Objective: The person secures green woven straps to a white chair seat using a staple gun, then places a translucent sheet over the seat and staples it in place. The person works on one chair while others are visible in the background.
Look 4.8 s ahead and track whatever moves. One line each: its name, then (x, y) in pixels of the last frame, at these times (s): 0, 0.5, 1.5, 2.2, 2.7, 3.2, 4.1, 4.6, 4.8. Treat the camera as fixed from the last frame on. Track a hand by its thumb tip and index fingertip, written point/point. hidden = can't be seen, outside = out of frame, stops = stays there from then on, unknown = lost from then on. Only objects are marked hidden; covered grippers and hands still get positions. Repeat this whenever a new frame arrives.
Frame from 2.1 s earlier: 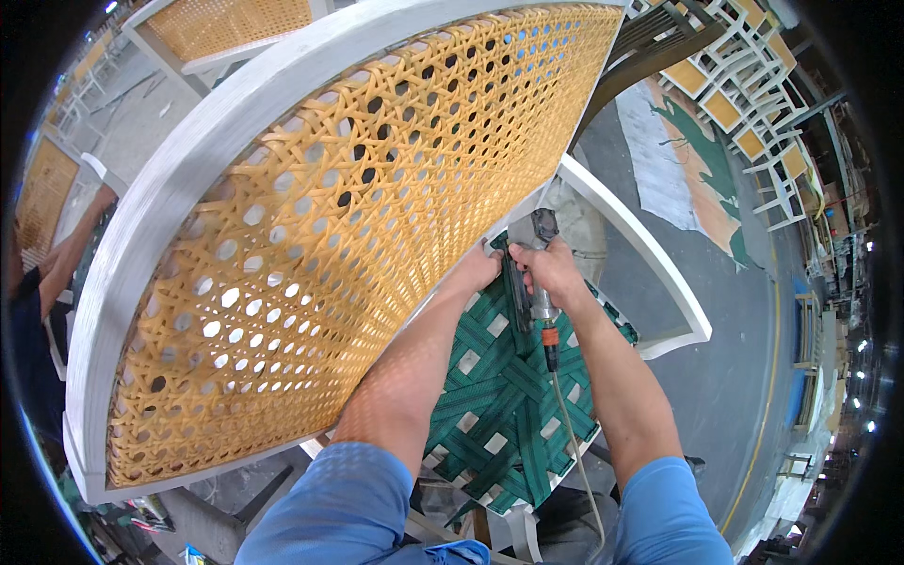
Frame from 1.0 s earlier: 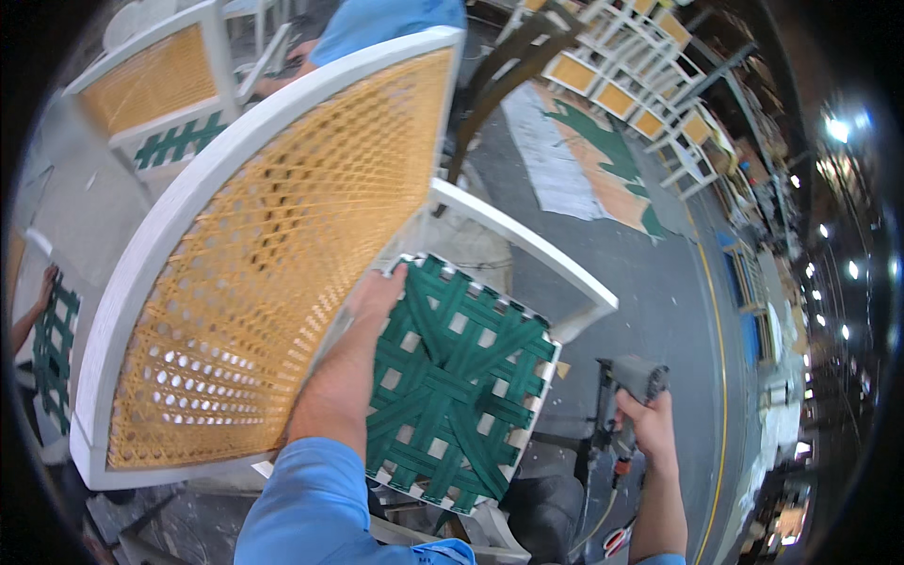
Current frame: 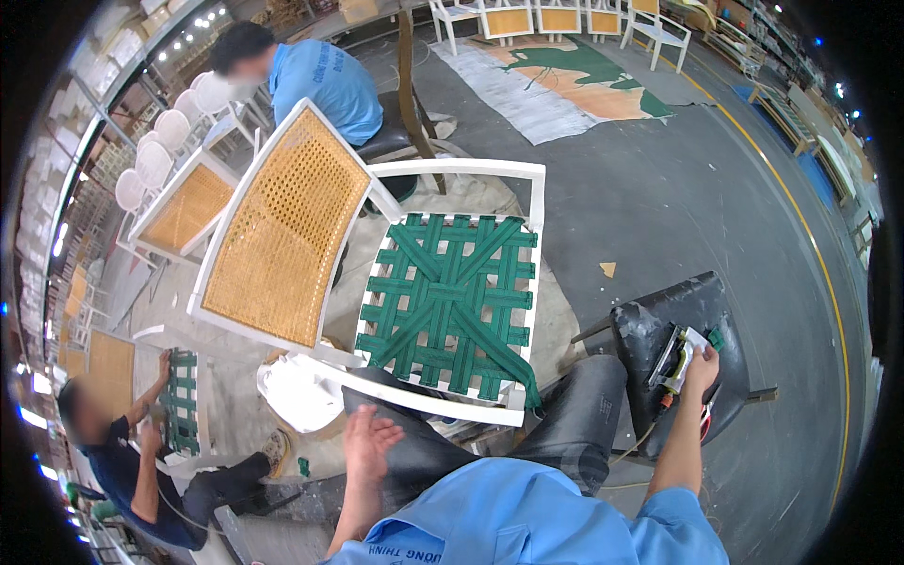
pneumatic staple gun: (678, 359) (673, 376) stops
long green webbing strap: (511, 367) (498, 363) (527, 394) (504, 375) (515, 384) (524, 392) (517, 382) (521, 389) (519, 390)
left hand: (360, 405)/(373, 403) (398, 380)/(404, 383) (531, 387)/(547, 395) (545, 430)/(540, 437) (502, 407)/(502, 362) (509, 409)/(511, 368) (503, 400)/(512, 369) (511, 408)/(514, 370) (511, 410)/(515, 373)
right hand: (696, 338)/(700, 340) (502, 360)/(515, 351) (534, 413)/(538, 406) (501, 378)/(499, 387) (512, 392)/(517, 399) (534, 412)/(543, 419) (510, 389)/(516, 397) (523, 406)/(527, 416) (520, 407)/(526, 417)

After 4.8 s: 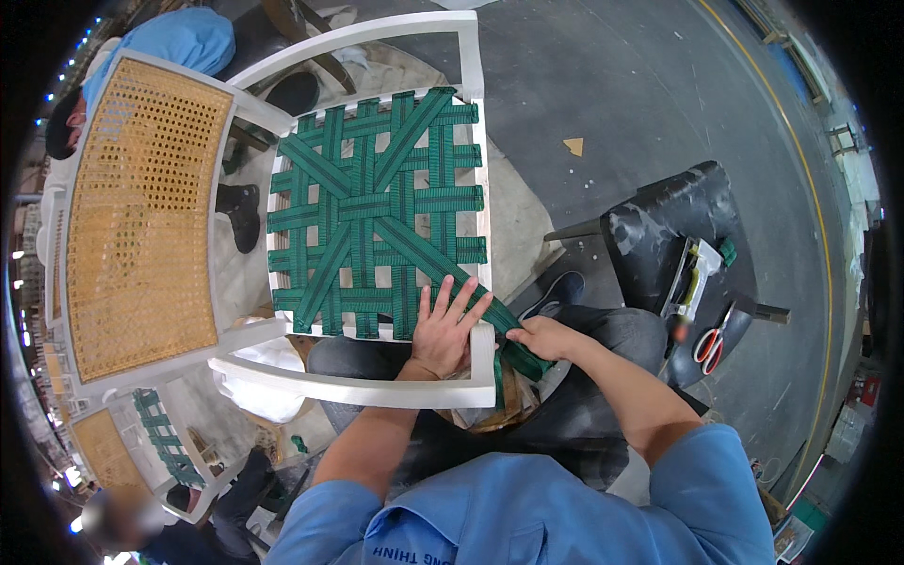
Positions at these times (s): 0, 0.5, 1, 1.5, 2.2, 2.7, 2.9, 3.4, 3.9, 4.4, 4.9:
long green webbing strap: (501, 319) (495, 308) (495, 307) (492, 283) (475, 295) (493, 317) (491, 314) (489, 311) (479, 306) (471, 313) (485, 305)
left hand: (495, 342)/(490, 293) (491, 341)/(493, 295) (490, 338)/(491, 295) (490, 318)/(492, 274) (488, 331)/(472, 332) (472, 330)/(466, 331) (477, 332)/(471, 336) (539, 397)/(540, 380) (497, 306)/(508, 312) (491, 308)/(486, 326) (501, 307)/(499, 329)
right hand: (505, 332)/(516, 339) (488, 318)/(503, 322) (492, 317)/(498, 322) (491, 291)/(488, 295) (481, 304)/(479, 308) (506, 331)/(509, 335) (503, 332)/(508, 335) (497, 325)/(503, 328) (497, 327)/(497, 322) (556, 307)/(552, 304) (696, 279)/(700, 285)

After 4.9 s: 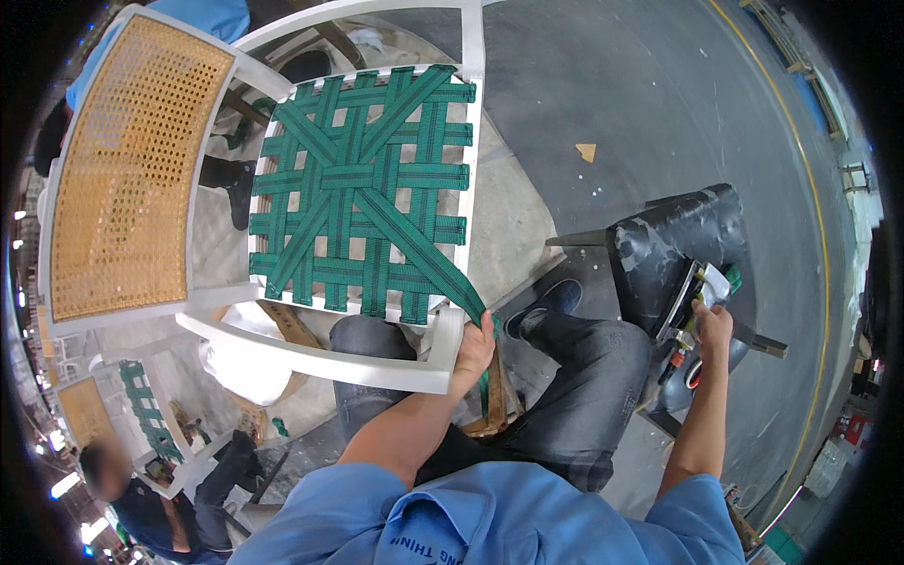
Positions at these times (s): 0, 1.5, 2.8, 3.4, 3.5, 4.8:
pneumatic staple gun: (696, 304) (503, 288) (496, 303) (539, 297) (566, 304) (560, 328)
long green webbing strap: (472, 304) (483, 278) (480, 270) (483, 287) (485, 291) (369, 269)
left hand: (489, 308)/(485, 330) (504, 306)/(486, 291) (498, 298)/(493, 280) (506, 295)/(511, 293) (511, 296)/(522, 296) (368, 289)/(381, 257)
right hand: (697, 299)/(700, 306) (490, 306)/(489, 274) (493, 322)/(473, 282) (526, 325)/(530, 295) (542, 329)/(546, 300) (539, 350)/(545, 324)

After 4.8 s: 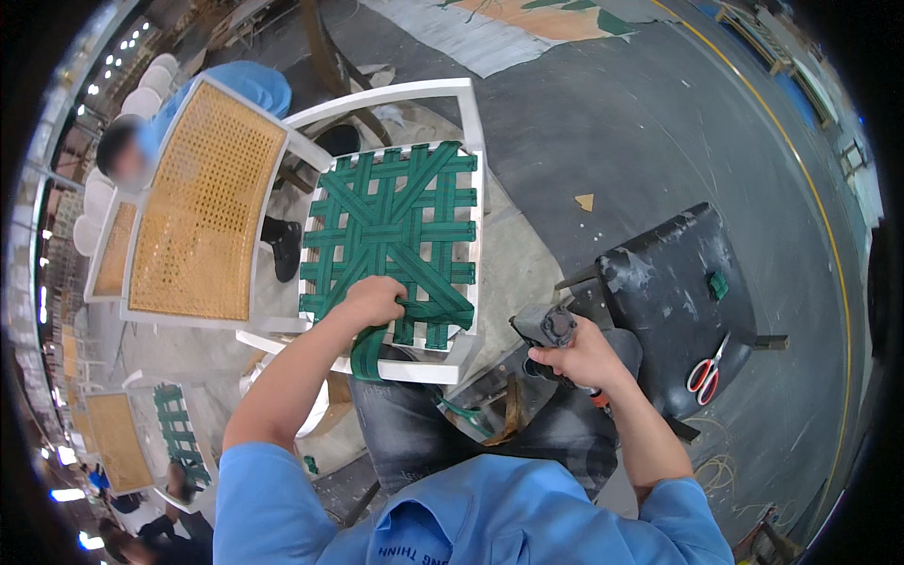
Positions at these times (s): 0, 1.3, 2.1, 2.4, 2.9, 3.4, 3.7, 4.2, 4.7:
pneumatic staple gun: (551, 336) (518, 319) (507, 318) (508, 317) (501, 322) (494, 330) (509, 324) (690, 317) (683, 327)
long green webbing strap: (403, 304) (436, 348) (445, 360) (447, 355) (446, 357) (452, 363) (444, 347) (433, 336) (413, 338)
left hand: (402, 319)/(412, 296) (475, 312)/(471, 305) (473, 309)/(474, 302) (476, 311)/(472, 300) (477, 312)/(470, 302) (479, 311)/(470, 301) (477, 312)/(470, 303) (479, 321)/(462, 302) (448, 318)/(448, 308)
right hand: (534, 354)/(541, 336) (498, 336)/(510, 328) (495, 332)/(501, 316) (496, 333)/(502, 318) (495, 337)/(496, 315) (497, 343)/(491, 315) (505, 335)/(510, 311) (697, 286)/(692, 293) (693, 343)/(701, 344)

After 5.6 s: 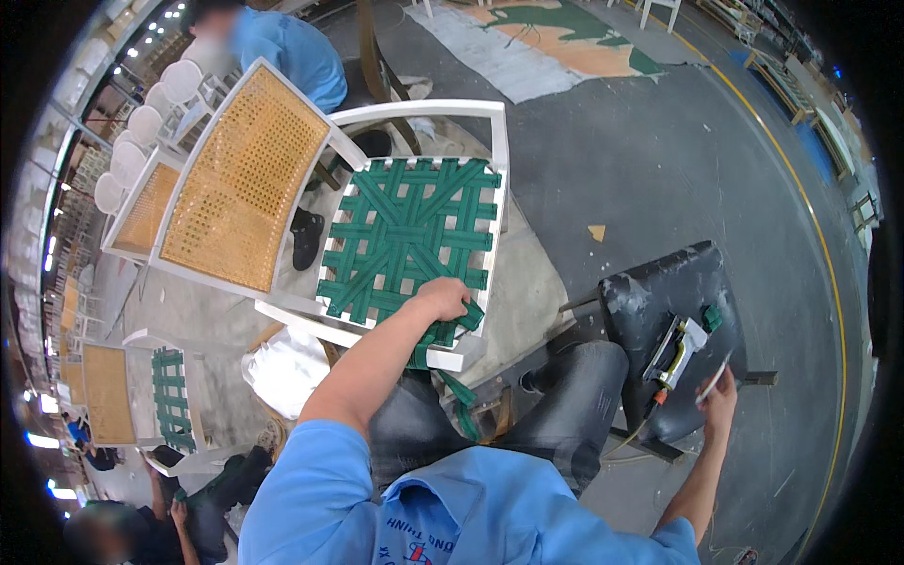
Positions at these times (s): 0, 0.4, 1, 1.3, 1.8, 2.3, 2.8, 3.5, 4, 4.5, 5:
white armchair with cane back and green webbed seat: (367, 232) (367, 232) (367, 232) (367, 232) (367, 232) (367, 232) (367, 232) (367, 232) (367, 232) (365, 229) (401, 220)
red and white handled scissors: (713, 380) (545, 307) (515, 294) (514, 294) (505, 298) (563, 289) (685, 382) (690, 393) stops
long green webbing strap: (438, 335) (440, 339) (433, 376) (436, 381) (438, 382) (441, 348) (452, 379) (476, 384) (448, 398) stops
left hand: (462, 314)/(466, 303) (467, 315)/(469, 307) (467, 319)/(472, 315) (467, 320)/(471, 317) (467, 316)/(472, 313) (466, 277)/(468, 273) (485, 295)/(484, 285) (477, 409)/(475, 406) (407, 359)/(421, 351) (360, 310)/(352, 314) (373, 327)/(362, 318)
right hand: (702, 382)/(717, 360) (553, 327)/(549, 301) (527, 304)/(508, 296) (529, 302)/(508, 296) (521, 310)/(503, 301) (560, 316)/(568, 289) (686, 373)/(699, 372) (555, 385)/(564, 368) (500, 342)/(500, 334) (423, 328)/(422, 335) (427, 359)/(425, 360)

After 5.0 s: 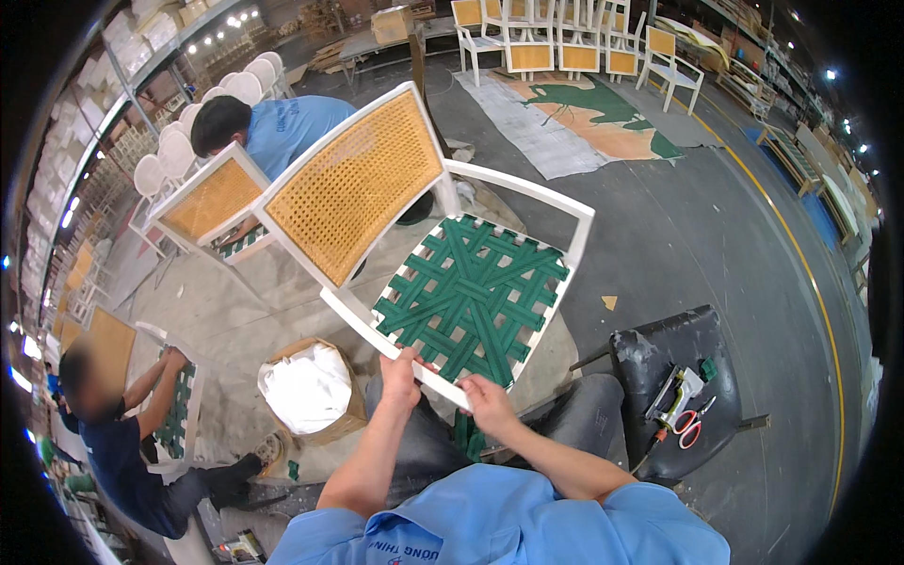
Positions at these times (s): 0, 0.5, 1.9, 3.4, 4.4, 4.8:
white armchair with cane back and green webbed seat: (441, 268) (452, 270) (454, 274) (463, 273) (431, 270) (416, 268)
translucent white sheet: hidden hidden hidden (288, 404) (193, 362) (229, 316)
left hand: (411, 352)/(400, 344) (405, 365)/(396, 360) (307, 366)/(316, 368) (289, 399)/(296, 404) (152, 315)/(135, 341) (166, 210)/(153, 244)
right hand: (458, 383)/(453, 387) (580, 290)/(593, 275) (604, 287)/(611, 285) (602, 302)/(620, 300) (563, 268)/(573, 237) (369, 346)/(346, 306)

